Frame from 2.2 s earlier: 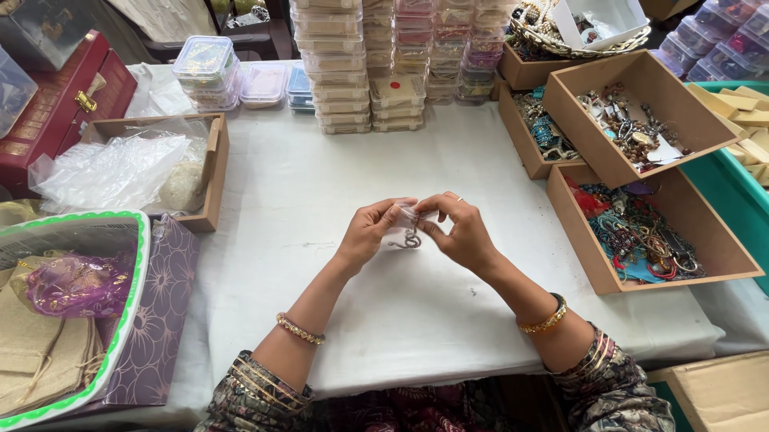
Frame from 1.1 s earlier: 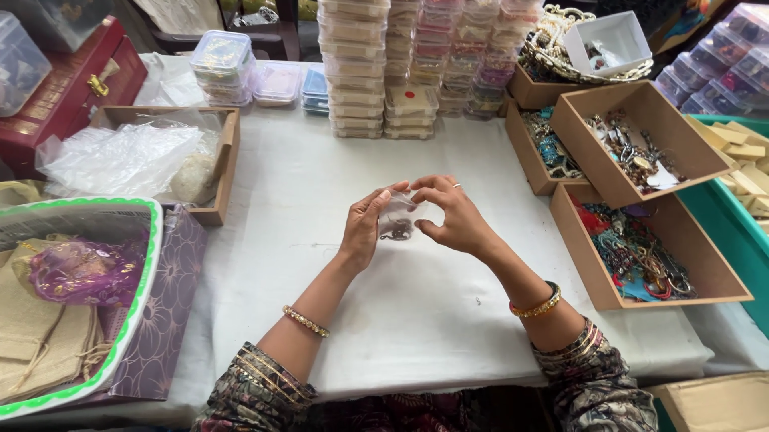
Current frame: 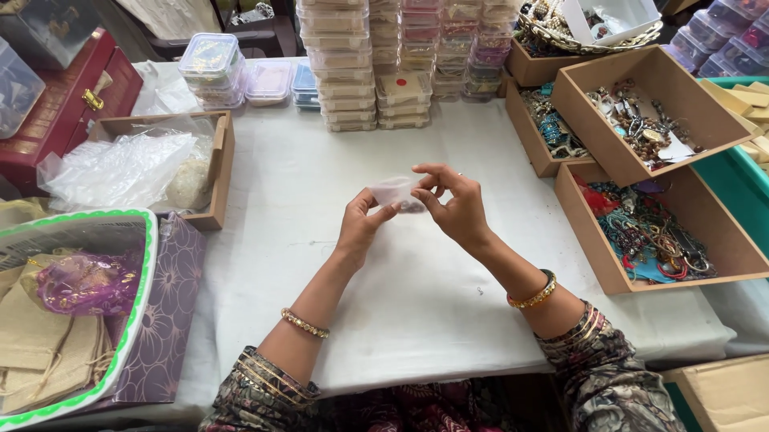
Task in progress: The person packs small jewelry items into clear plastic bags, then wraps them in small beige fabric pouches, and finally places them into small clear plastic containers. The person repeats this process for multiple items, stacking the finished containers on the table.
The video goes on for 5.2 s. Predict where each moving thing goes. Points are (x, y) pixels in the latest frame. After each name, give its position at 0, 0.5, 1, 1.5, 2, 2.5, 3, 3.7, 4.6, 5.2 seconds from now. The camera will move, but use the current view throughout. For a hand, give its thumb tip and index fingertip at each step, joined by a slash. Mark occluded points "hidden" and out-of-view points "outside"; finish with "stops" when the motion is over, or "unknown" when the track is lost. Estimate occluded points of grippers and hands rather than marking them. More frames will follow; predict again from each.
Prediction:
small clear plastic bag: (398, 196) (399, 200) (396, 208) (394, 224) (391, 220) (398, 205) (404, 218) (405, 212) (404, 209) (402, 214)
dark beaded jewelry piece: (410, 206) (402, 215) (397, 217) (395, 225) (393, 220) hidden hidden (399, 215) (399, 211) (397, 217)
beige fabric pouch: hidden hidden hidden hidden hidden hidden hidden hidden outside (36, 306)
left hand: (399, 205)/(397, 190) (383, 192)/(374, 187) (385, 216)/(390, 197) (391, 230)/(376, 223) (395, 219)/(392, 204) (396, 208)/(392, 197) (392, 212)/(397, 197) (280, 330)/(274, 331) (60, 352)/(28, 335) (4, 351)/(22, 333)
right hand: (412, 189)/(416, 168) (415, 187)/(424, 178) (410, 213)/(406, 199) (405, 227)/(408, 216) (400, 220)/(398, 196) (406, 205)/(402, 186) (409, 220)/(402, 208) (404, 210)/(404, 206) stops

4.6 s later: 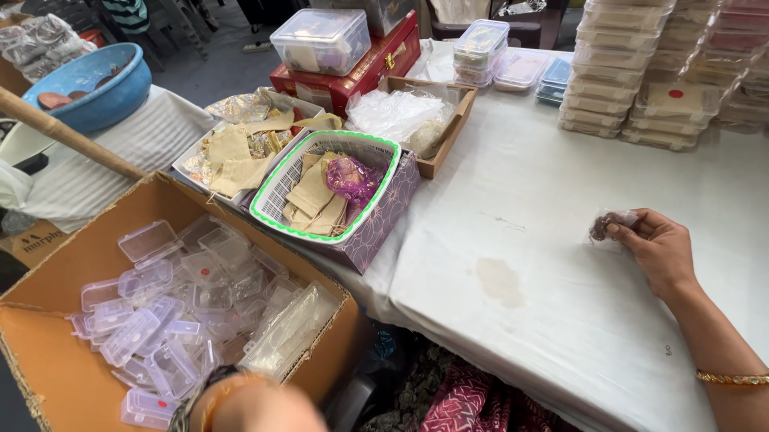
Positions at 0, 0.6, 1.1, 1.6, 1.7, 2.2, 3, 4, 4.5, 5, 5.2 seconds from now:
small clear plastic bag: (612, 226) (606, 231) (611, 233) (625, 215) (625, 214) (593, 223) (595, 226) hidden hidden hidden hidden
dark beaded jewelry piece: (604, 226) (598, 231) (602, 233) (618, 217) (618, 217) (592, 230) (592, 229) hidden hidden hidden hidden
beige fabric pouch: (312, 188) (318, 181) (433, 35) (551, 192) (555, 195) (562, 189) (583, 186) (575, 227) (589, 225) (605, 216) (598, 207)
left hand: (347, 195)/(341, 177) (296, 199)/(306, 194) (423, 69)/(413, 74) (557, 215)/(551, 212) (562, 214)/(555, 215) (578, 207)/(571, 210) (592, 211)/(583, 210) (598, 203)/(594, 208) (599, 201)/(603, 173) (600, 206)/(606, 197) (591, 198)/(598, 190)
right hand: (614, 227)/(614, 219) (608, 231)/(609, 224) (607, 234)/(608, 227) (623, 212)/(618, 207) (624, 210)/(619, 203) (594, 223)/(601, 212) (611, 220)/(617, 218) (611, 216)/(642, 192) (612, 214)/(644, 184) (620, 208)/(646, 184) (619, 213)/(637, 201)

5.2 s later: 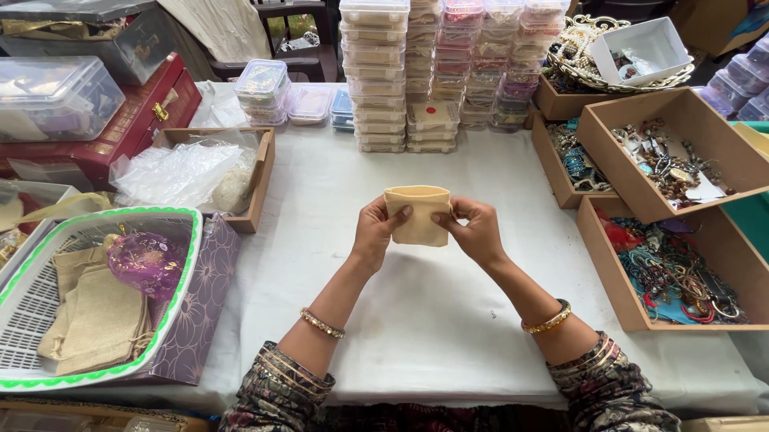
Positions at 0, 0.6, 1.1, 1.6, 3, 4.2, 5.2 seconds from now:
beige fabric pouch: (418, 216) (415, 240) (415, 242) (418, 244) (416, 239) (431, 211) (423, 215)
left hand: (410, 209)/(413, 200) (409, 253)/(406, 243) (408, 241)/(406, 219) (407, 244)/(414, 222) (401, 236)/(403, 213) (430, 235)/(430, 226) (411, 213)/(420, 192)
right hand: (434, 215)/(442, 202) (430, 238)/(434, 235) (443, 242)/(431, 224) (439, 230)/(429, 224) (423, 231)/(416, 211) (441, 216)/(449, 189) (435, 227)/(428, 200)

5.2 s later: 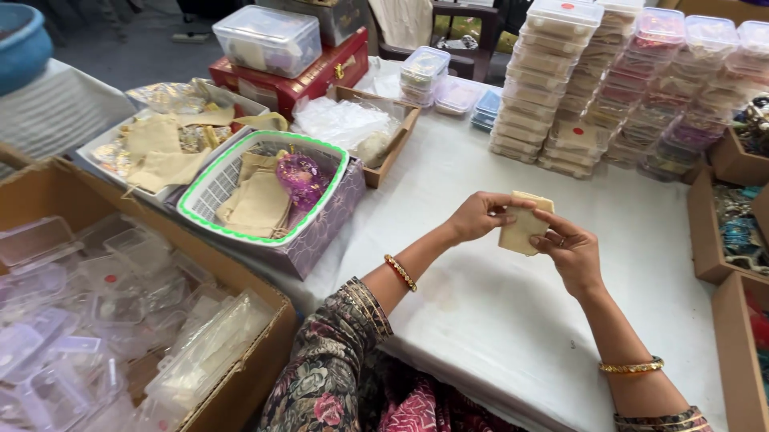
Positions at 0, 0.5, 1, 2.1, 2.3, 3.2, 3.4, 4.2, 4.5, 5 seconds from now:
beige fabric pouch: (525, 223) (531, 229) (529, 236) (536, 227) (535, 229) (588, 211) (604, 207) (509, 251) (505, 256) (505, 257)
small clear hinged plastic container: hidden hidden hidden hidden hidden (479, 158) (510, 218) (513, 241) stops
left hand: (514, 218)/(531, 201) (348, 129)/(352, 86) (191, 185)/(196, 167) (187, 309)/(196, 284) (216, 298)/(215, 276) (450, 124)/(440, 122) (501, 189)/(498, 186) (509, 211)/(515, 198) (510, 212)/(515, 199) (508, 217)/(523, 206)
right hand: (533, 238)/(535, 211) (540, 244)/(543, 219) (537, 250)/(539, 225) (543, 240)/(546, 219) (544, 241)/(546, 217) (594, 223)/(607, 200) (609, 219)/(640, 194) (526, 244)/(518, 231) (518, 253)/(515, 244) (530, 259)/(516, 252)

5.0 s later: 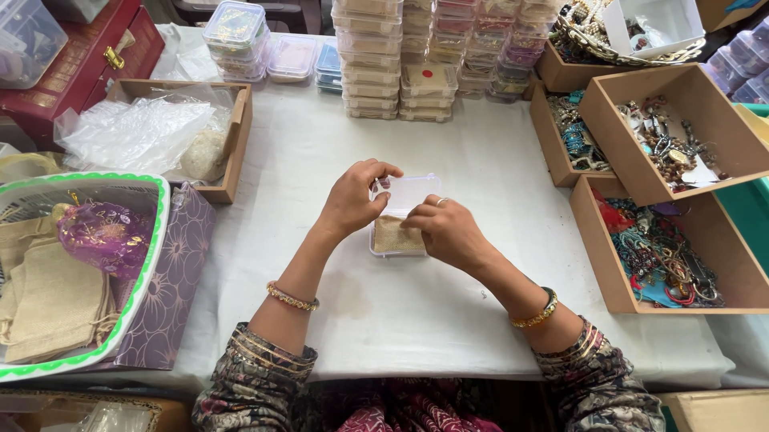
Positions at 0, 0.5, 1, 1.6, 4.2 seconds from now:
beige fabric pouch: (396, 235) (412, 237) (415, 239) (441, 141) hidden
small clear hinged plastic container: (401, 221) (408, 237) (414, 241) (440, 141) (433, 66)
left hand: (387, 194)/(397, 178) (388, 249)/(389, 244) (381, 260)/(393, 237) (382, 214)/(372, 170) unknown
right hand: (420, 228)/(406, 227) (438, 210)/(428, 203) (425, 268)/(411, 224) (451, 167)/(446, 128) (419, 199)/(410, 181)

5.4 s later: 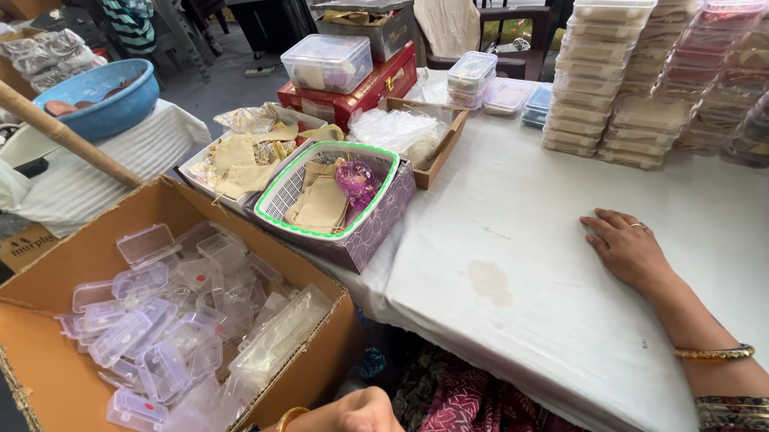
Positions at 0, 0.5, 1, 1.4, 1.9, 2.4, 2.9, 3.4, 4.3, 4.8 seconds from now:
small clear hinged plastic container: hidden hidden hidden hidden (432, 256) (411, 255) stops
left hand: (361, 410)/(342, 428) (314, 346)/(285, 347) (265, 328)/(257, 295) (203, 285)/(201, 288) (392, 243)/(402, 243) (387, 208)/(418, 204) (709, 274)/(745, 256) (659, 286)/(674, 266) (654, 283)/(669, 264) (670, 277)/(689, 255)
right hand: (588, 234)/(585, 216) (590, 237)/(586, 219) (586, 234)/(579, 216) (587, 234)/(582, 216) (590, 241)/(586, 222) (592, 242)/(587, 223) (649, 271)/(645, 248) outside outside outside

